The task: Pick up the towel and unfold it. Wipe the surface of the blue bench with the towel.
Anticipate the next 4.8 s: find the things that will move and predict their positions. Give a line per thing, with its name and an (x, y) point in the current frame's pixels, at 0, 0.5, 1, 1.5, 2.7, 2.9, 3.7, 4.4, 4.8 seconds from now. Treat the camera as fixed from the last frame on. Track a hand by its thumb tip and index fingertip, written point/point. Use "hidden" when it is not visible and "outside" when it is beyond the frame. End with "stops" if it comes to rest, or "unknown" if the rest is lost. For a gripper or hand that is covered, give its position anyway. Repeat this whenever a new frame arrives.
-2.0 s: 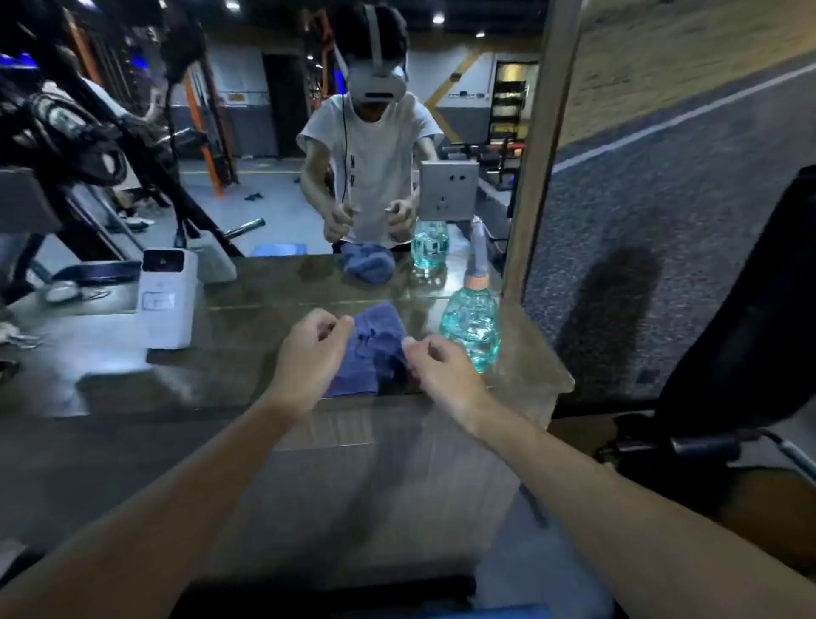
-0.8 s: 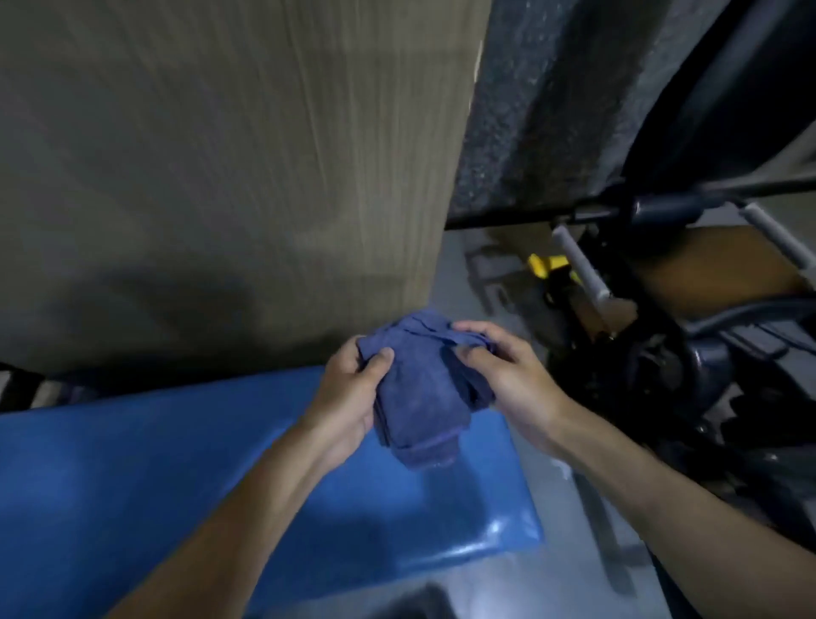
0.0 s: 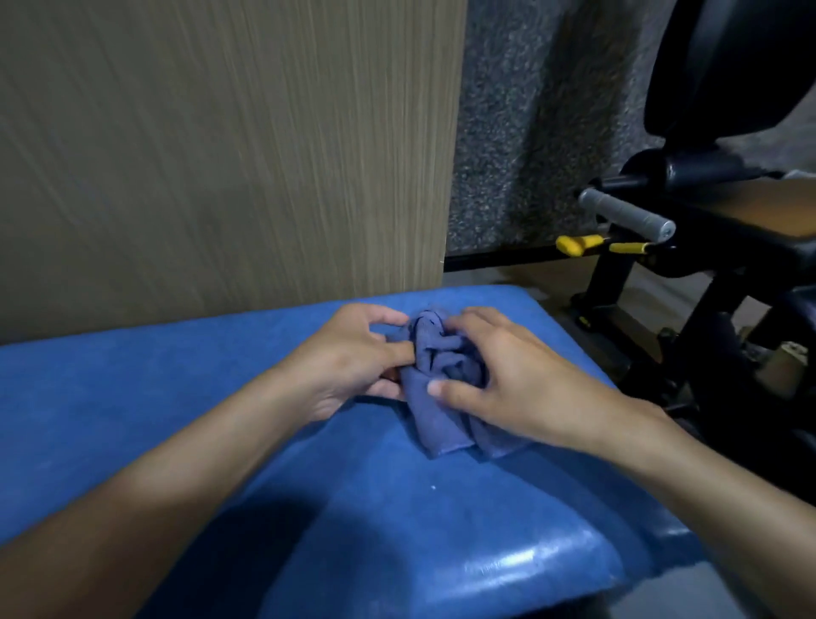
purple-blue towel: (449, 385) (435, 388) (434, 426) (416, 456) (572, 434) (588, 406) (545, 445) (498, 475) (552, 330)
left hand: (431, 351)/(413, 323) (392, 351)/(385, 319) (412, 398)/(395, 371) (351, 338)/(378, 326) (463, 483)/(479, 414) (468, 488)/(481, 411) (445, 433)/(453, 380) (415, 406)/(435, 365) (406, 409)/(423, 365)
right hand: (429, 382)/(437, 345) (472, 325)/(480, 332) (432, 358)/(427, 341) (448, 389)/(435, 329) (551, 484)/(566, 410) (592, 420)/(577, 352) (553, 474)/(514, 413) (511, 515)/(465, 447) (556, 342)/(545, 304)

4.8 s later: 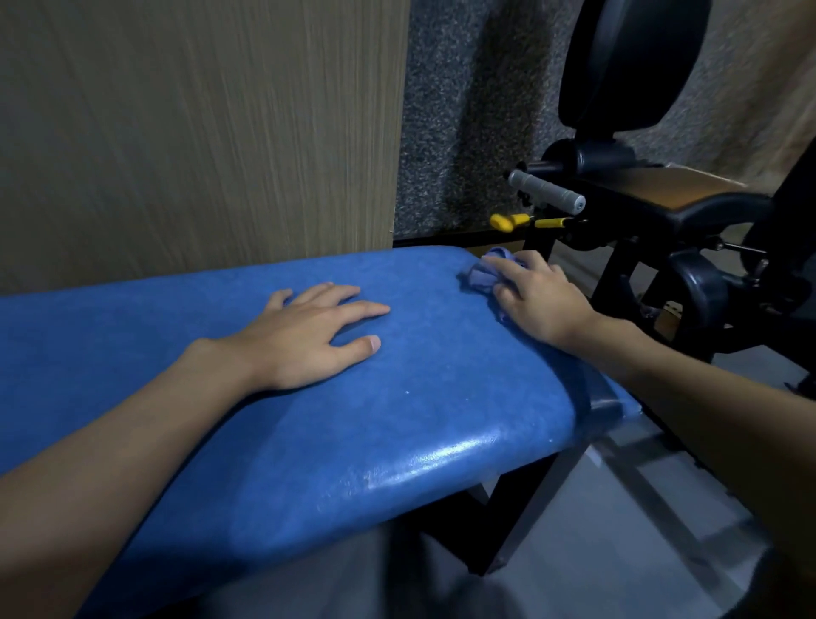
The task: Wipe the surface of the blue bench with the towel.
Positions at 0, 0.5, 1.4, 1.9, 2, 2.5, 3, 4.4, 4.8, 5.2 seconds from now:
purple-blue towel: (495, 273) (443, 332) (474, 256) (381, 374) (413, 306) (371, 382) (450, 239) (344, 340) (379, 256) (302, 377)
left hand: (377, 338)/(387, 305) (375, 339)/(387, 306) (334, 352)/(348, 306) (329, 347)/(345, 305) (328, 348)/(345, 304) (319, 338)/(339, 304) (315, 338)/(333, 303) (290, 332)/(306, 300) (281, 335)/(295, 302) (257, 334)/(270, 301)
right hand: (498, 284)/(488, 254) (462, 340)/(426, 309) (479, 264)/(470, 243) (413, 390)/(364, 357) (432, 316)/(401, 287) (406, 416)/(345, 382) (452, 248)/(441, 230) (376, 352)/(325, 325) (392, 275)/(367, 246) (338, 389)/(279, 361)

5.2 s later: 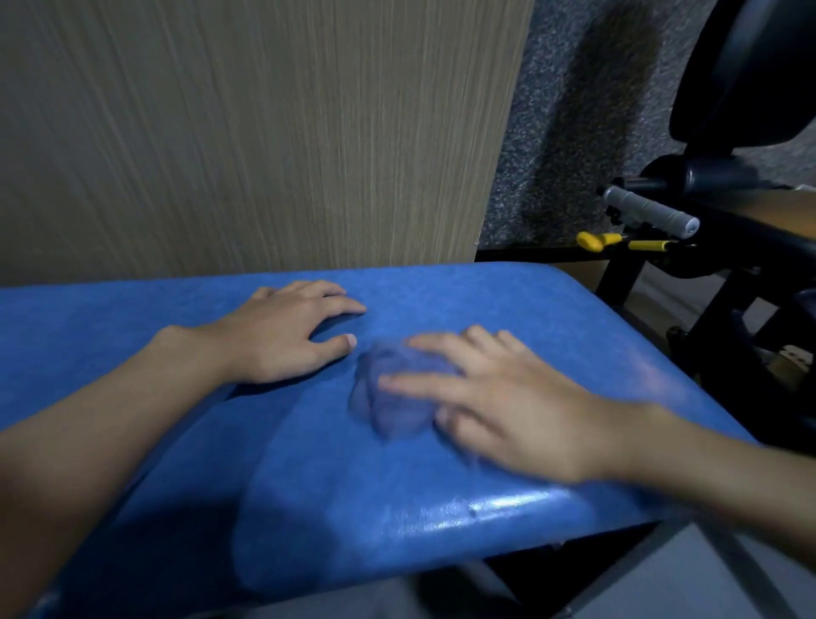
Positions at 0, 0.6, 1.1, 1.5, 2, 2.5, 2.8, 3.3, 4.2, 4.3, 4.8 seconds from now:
purple-blue towel: (408, 391) (373, 378) (482, 253) (323, 433) (454, 251) (254, 459) (355, 450) (326, 270) (305, 270) (310, 274) (371, 398)
left hand: (354, 338)/(365, 306) (301, 363)/(326, 325) (271, 373)/(302, 332) (261, 376)/(294, 337) (237, 377)/(264, 337) (226, 339)/(260, 320) (358, 515)/(413, 404) (344, 279)/(348, 252) (319, 276)/(324, 251) (324, 282)/(328, 255) (384, 421)/(420, 357)
right hand: (440, 408)/(385, 371) (382, 422)/(343, 367) (481, 268)/(473, 244) (365, 474)/(296, 430) (456, 265)/(446, 245) (291, 470)/(223, 428) (471, 352)/(454, 337) (463, 347)/(442, 336) (470, 369)/(449, 345) (469, 370)/(448, 350) (462, 362)/(444, 343)

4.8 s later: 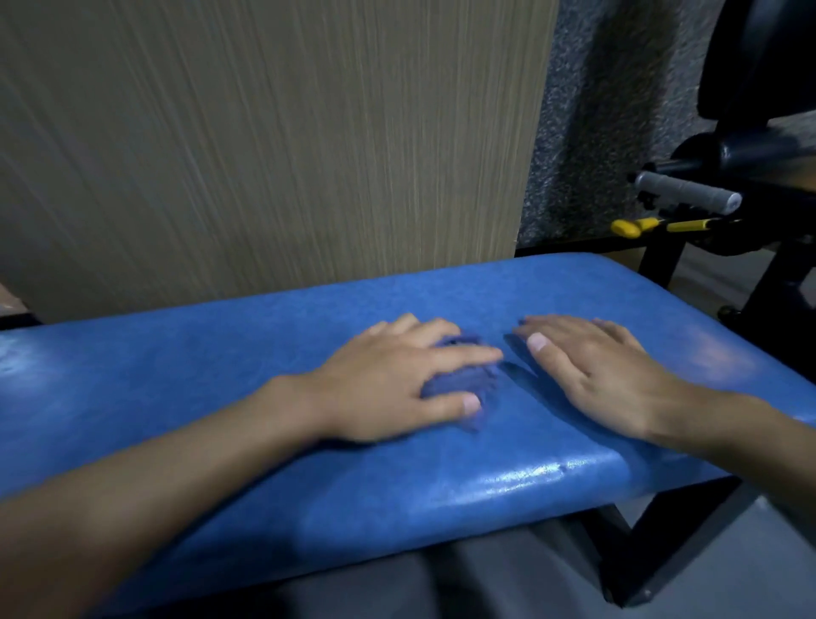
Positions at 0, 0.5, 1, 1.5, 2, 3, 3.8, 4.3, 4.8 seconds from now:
purple-blue towel: (456, 378) (380, 312) (393, 318) (433, 414) (305, 285) (296, 292) (258, 291) (318, 458) (235, 303)
left hand: (473, 395)/(495, 340) (396, 320)/(405, 286) (408, 334)/(422, 292) (447, 448)/(481, 385) (323, 289)/(319, 265) (321, 307)/(317, 276) (270, 294)/(269, 270) (326, 496)/(374, 416) (249, 309)/(254, 282)
right hand: (537, 339)/(509, 329) (528, 348)/(504, 335) (502, 373)/(490, 331) (514, 354)/(492, 336) (484, 374)/(469, 343) (455, 383)/(446, 344) (417, 390)/(412, 350) (402, 371)/(400, 338) (391, 394)/(391, 351)

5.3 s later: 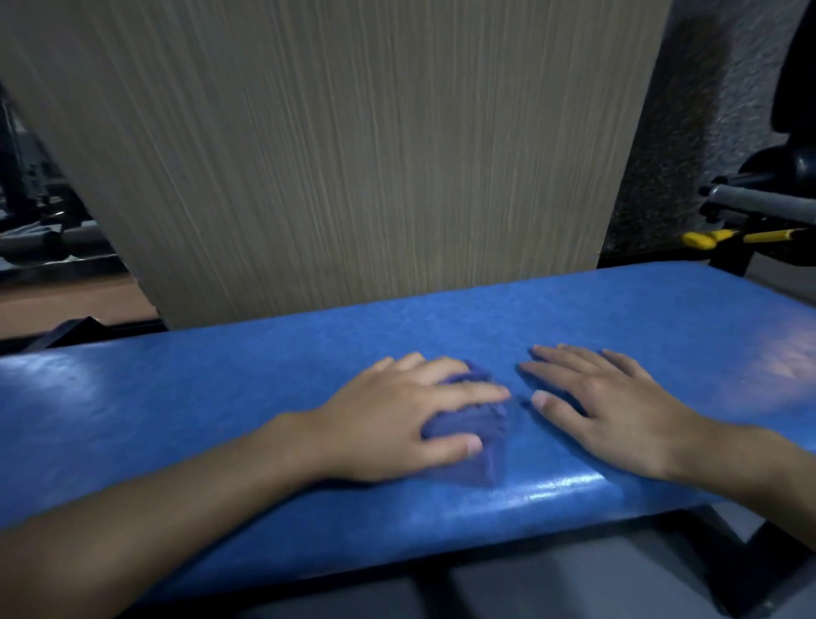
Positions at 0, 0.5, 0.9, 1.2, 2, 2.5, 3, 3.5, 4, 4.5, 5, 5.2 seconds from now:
purple-blue towel: (464, 421) (366, 327) (413, 402) (322, 309) (327, 327) (384, 445) (276, 313) (349, 459) (256, 314) (299, 448) (243, 327) (281, 422)
left hand: (474, 437)/(502, 379) (386, 341)/(390, 307) (430, 432)/(452, 366) (339, 317)/(333, 294) (338, 335)/(346, 307) (391, 479)/(422, 420) (290, 317)/(292, 296) (363, 510)/(393, 438) (268, 319)/(270, 299) (310, 490)/(342, 409) (260, 336)/(265, 310) (291, 456)/(319, 396)
right hand: (539, 392)/(516, 355) (536, 392)/(515, 356) (501, 389)/(485, 352) (483, 396)/(467, 357) (456, 404)/(439, 368) (452, 402)/(436, 371) (431, 406)/(420, 366) (423, 400)/(417, 364) (386, 410)/(381, 369) (368, 391)/(364, 358) (350, 416)/(348, 376) (351, 414)/(349, 379)

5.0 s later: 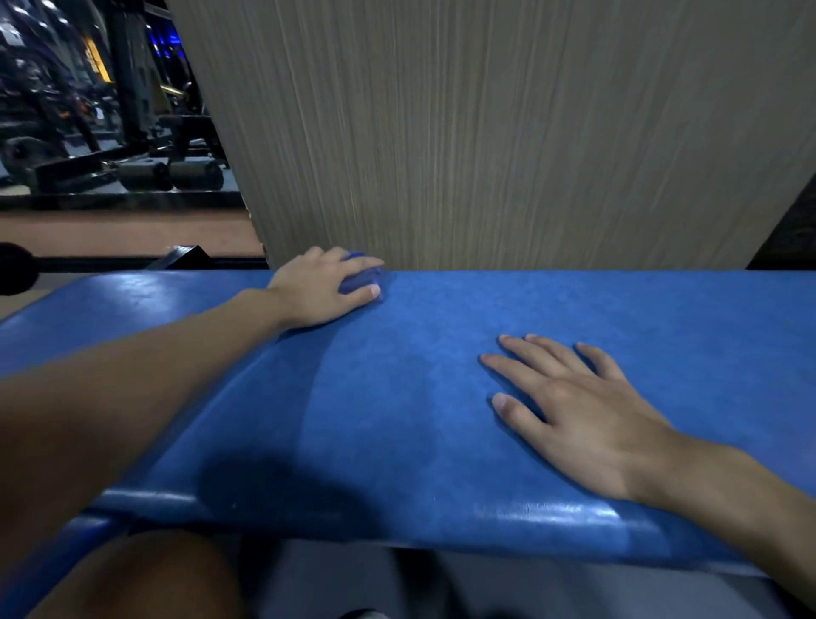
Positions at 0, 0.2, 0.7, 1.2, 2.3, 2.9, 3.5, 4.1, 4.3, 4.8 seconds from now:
purple-blue towel: (360, 277) (419, 384) (331, 265) (385, 435) (326, 349) (314, 358) (260, 263) (283, 381) (248, 290) (251, 389)
left hand: (378, 288)/(380, 262) (433, 422)/(457, 363) (353, 279)/(351, 253) (396, 486)/(434, 406) (336, 373)/(358, 320) (326, 386)/(349, 337) (277, 271)/(277, 254) (290, 411)/(316, 346) (262, 299)/(266, 270) (260, 418)/(290, 362)
right hand: (500, 392)/(482, 346) (500, 390)/(482, 350) (470, 389)/(456, 344) (461, 381)/(450, 344) (399, 399)/(388, 350) (396, 394)/(389, 355) (360, 348)/(360, 323) (341, 341)/(341, 329) (337, 354)/(339, 327) (339, 353)/(341, 330)

